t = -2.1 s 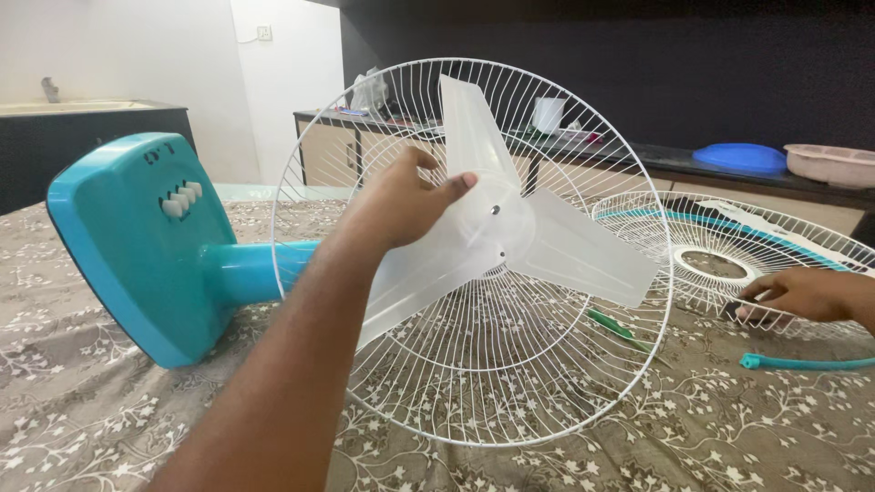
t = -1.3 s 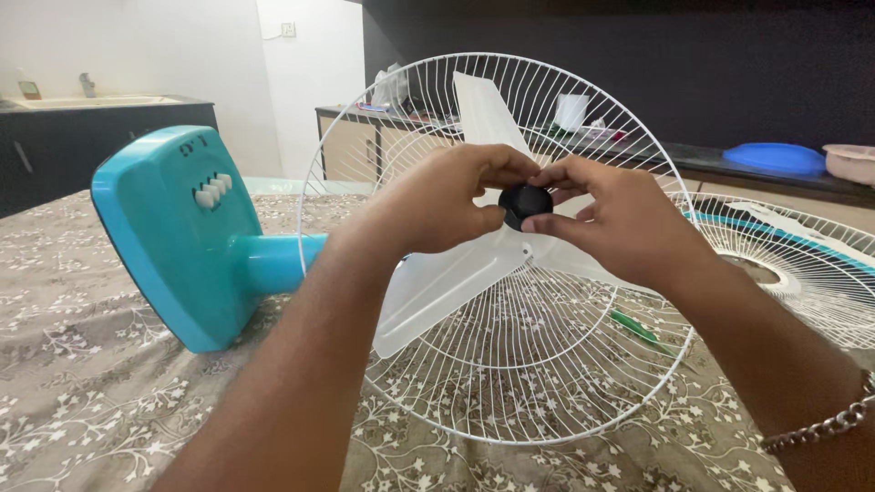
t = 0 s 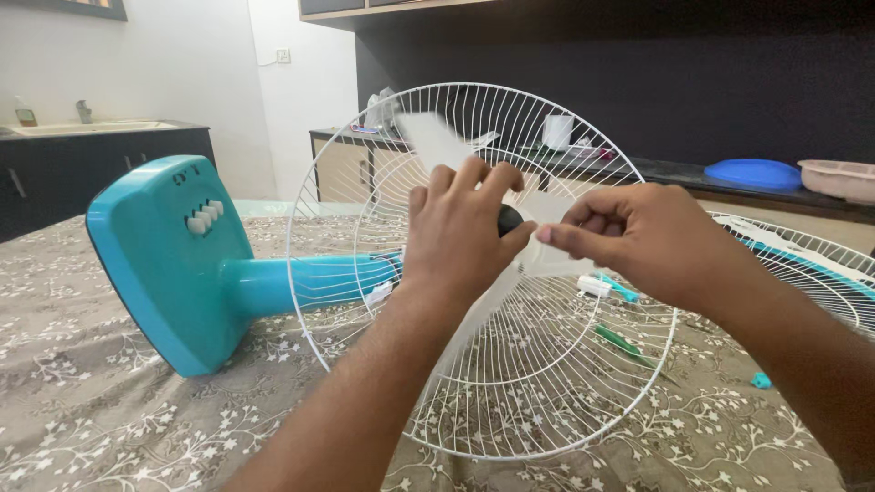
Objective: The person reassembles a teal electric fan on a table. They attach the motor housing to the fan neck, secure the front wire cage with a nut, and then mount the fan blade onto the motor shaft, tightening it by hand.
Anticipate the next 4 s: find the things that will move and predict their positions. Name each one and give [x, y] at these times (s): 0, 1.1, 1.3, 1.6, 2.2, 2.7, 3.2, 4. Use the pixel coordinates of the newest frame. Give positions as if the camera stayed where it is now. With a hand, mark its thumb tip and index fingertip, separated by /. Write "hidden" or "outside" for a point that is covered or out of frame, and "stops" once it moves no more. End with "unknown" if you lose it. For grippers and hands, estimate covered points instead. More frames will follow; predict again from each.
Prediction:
left hand: [531, 234]/[509, 195] [542, 219]/[521, 176] [550, 236]/[527, 216] [507, 252]/[495, 220] [524, 230]/[476, 169] [541, 251]/[524, 199] [500, 248]/[484, 224] [548, 232]/[526, 199]
right hand: [537, 238]/[571, 255] [559, 218]/[579, 220] [562, 215]/[584, 213] [561, 212]/[581, 203] [552, 295]/[577, 279] [566, 315]/[550, 289] [553, 240]/[562, 224] [556, 233]/[572, 180]

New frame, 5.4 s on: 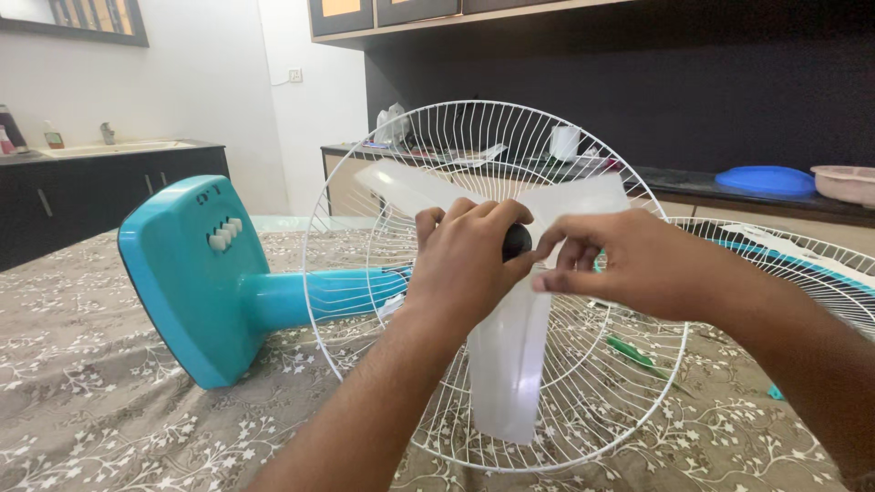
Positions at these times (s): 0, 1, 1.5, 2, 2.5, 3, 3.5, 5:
left hand: [535, 258]/[523, 224] [533, 256]/[516, 223] [521, 257]/[512, 221] [524, 257]/[504, 230] [532, 260]/[492, 212] [512, 260]/[517, 190] [518, 256]/[519, 208] [542, 232]/[488, 243]
right hand: [538, 285]/[548, 266] [495, 347]/[493, 361] [557, 245]/[558, 234] [529, 302]/[531, 329] [489, 299]/[481, 330] [563, 261]/[553, 254] [520, 301]/[513, 317] [502, 319]/[501, 338]

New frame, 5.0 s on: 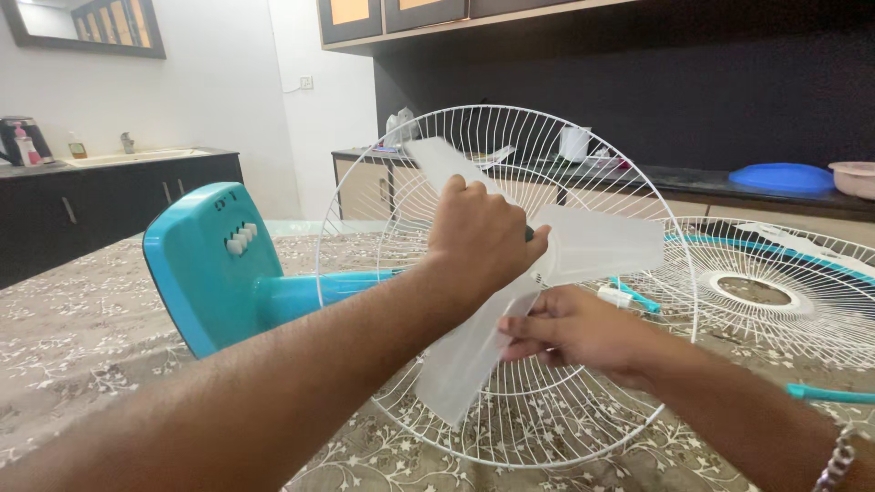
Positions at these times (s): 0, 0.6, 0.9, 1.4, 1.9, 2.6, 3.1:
left hand: [545, 233]/[492, 245] [545, 254]/[479, 254] [539, 244]/[482, 248] [548, 243]/[490, 257] [522, 260]/[523, 207] [540, 257]/[508, 229] [525, 262]/[533, 213]
right hand: [507, 320]/[506, 338] [512, 279]/[504, 295] [576, 273]/[580, 266] [447, 297]/[441, 309] [572, 249]/[578, 254] [470, 317]/[460, 337] [580, 230]/[570, 221]

